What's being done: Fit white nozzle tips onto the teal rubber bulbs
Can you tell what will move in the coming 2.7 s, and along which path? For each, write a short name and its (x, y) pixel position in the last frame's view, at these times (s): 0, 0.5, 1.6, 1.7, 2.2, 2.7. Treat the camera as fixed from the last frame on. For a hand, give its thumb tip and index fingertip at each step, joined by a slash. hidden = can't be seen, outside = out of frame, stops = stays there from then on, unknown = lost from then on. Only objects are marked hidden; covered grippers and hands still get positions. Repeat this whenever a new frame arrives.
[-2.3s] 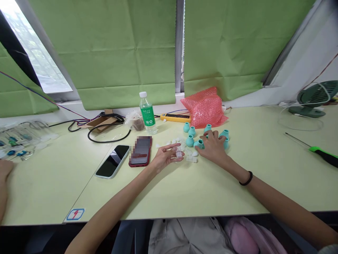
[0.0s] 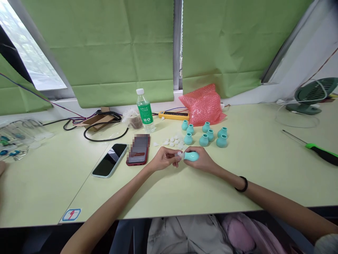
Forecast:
teal rubber bulb: (192, 157) (193, 150) (192, 156) (191, 156) (193, 155) (237, 130)
clear plastic nozzle base: (181, 155) (183, 146) (182, 151) (182, 151) (183, 151) (239, 120)
white nozzle tip: hidden (171, 156) (178, 149) (178, 149) (179, 150) (239, 113)
left hand: (182, 158)/(186, 154) (169, 141)/(174, 138) (175, 149)/(176, 147) (176, 149)/(175, 147) (178, 150)/(179, 148) (168, 144)/(170, 142)
right hand: (187, 160)/(185, 157) (185, 151)/(186, 149) (184, 157)/(183, 153) (184, 156)/(183, 154) (184, 158)/(183, 156) (235, 124)/(238, 122)

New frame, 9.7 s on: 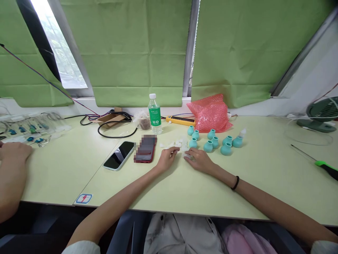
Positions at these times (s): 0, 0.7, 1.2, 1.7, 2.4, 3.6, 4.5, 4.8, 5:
clear plastic nozzle base: (189, 157) (185, 154) (184, 155) (185, 154) (186, 154) (184, 158) (184, 157) (179, 153) (180, 154)
left hand: (178, 151)/(182, 150) (183, 154)/(183, 149) (183, 155)/(183, 152) (182, 154)/(185, 150) (181, 158)/(186, 150) (188, 162)/(189, 156) (189, 161)/(189, 158) (184, 156)/(183, 152) (184, 156)/(184, 152)
right hand: (186, 158)/(185, 155) (186, 156)/(185, 152) (186, 158)/(182, 151) (186, 157)/(182, 152) (187, 156)/(184, 152) (186, 161)/(182, 154) (186, 161)/(182, 156) (189, 154)/(192, 138) (192, 148)/(193, 137)

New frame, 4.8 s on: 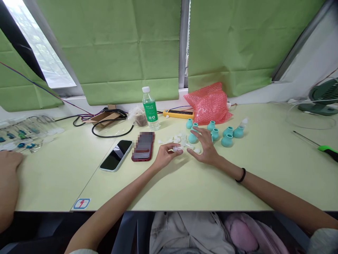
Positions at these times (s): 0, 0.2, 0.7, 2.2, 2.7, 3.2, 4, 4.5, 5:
teal rubber bulb: (193, 138) (193, 138) (193, 139) (194, 155) (194, 155) (194, 156) (200, 156) stops
clear plastic nozzle base: (177, 149) (179, 150) (177, 148) (182, 152) (182, 156) (182, 152) (189, 152) (186, 155) (191, 155)
white nozzle tip: hidden hidden hidden hidden hidden hidden hidden (181, 157) (188, 157)
left hand: (183, 152)/(182, 147) (183, 152)/(183, 147) (179, 151)/(181, 144) (182, 157)/(184, 152) (184, 160)/(186, 152) (183, 156)/(185, 147) (174, 142)/(172, 141) (177, 153)/(177, 154) (193, 163)/(190, 155)
right hand: (188, 150)/(190, 132) (191, 143)/(191, 131) (194, 142)/(193, 136) (189, 156)/(188, 151) (187, 161)/(187, 156) (186, 155)/(186, 156) (191, 156)/(190, 154) (191, 157)/(189, 153) (195, 150)/(193, 153)

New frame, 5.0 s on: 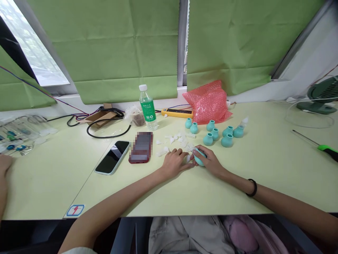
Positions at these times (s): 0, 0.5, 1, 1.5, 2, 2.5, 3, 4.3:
teal rubber bulb: (200, 157) (202, 157) (201, 162) (202, 163) (203, 162) (204, 164) (201, 165) (243, 140)
clear plastic nozzle base: (191, 157) (189, 155) (189, 159) (190, 162) (190, 163) (191, 162) (190, 160) (249, 131)
white nozzle tip: (187, 159) (182, 154) (183, 156) (184, 161) (184, 162) (185, 160) (185, 157) (252, 127)
left hand: (193, 165)/(189, 156) (183, 159)/(181, 153) (182, 158)/(183, 156) (182, 164)/(185, 160) (183, 166)/(186, 161) (185, 164)/(186, 159) (183, 160)/(185, 155) (175, 153)/(178, 147)
right hand: (195, 152)/(193, 155) (193, 160)/(191, 153) (193, 164)/(190, 157) (193, 168)/(191, 162) (194, 167)/(192, 166) (193, 162)/(194, 167) (192, 165)/(190, 165) (242, 134)/(249, 120)

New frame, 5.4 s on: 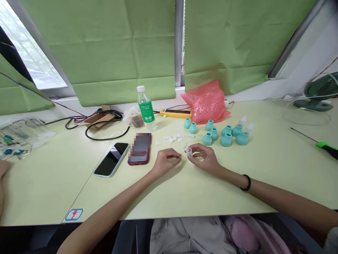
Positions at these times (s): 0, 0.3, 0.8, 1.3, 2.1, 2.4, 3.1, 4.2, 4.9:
clear plastic nozzle base: (189, 152) (187, 174) (185, 155) (185, 157) (185, 157) (185, 157) (183, 160) stops
left hand: (182, 158)/(183, 158) (179, 155)/(179, 152) (180, 157)/(179, 153) (181, 157)/(181, 154) (182, 157)/(183, 156) (182, 156)/(183, 156) (182, 155)/(184, 156) (183, 156)/(187, 166) (181, 154)/(186, 165)
right hand: (190, 157)/(189, 151) (186, 180)/(182, 177) (186, 158)/(180, 153) (186, 157)/(185, 155) (184, 160)/(185, 155) (185, 159)/(186, 155) (185, 161)/(187, 157) (185, 162)/(183, 157) (185, 161)/(184, 156)

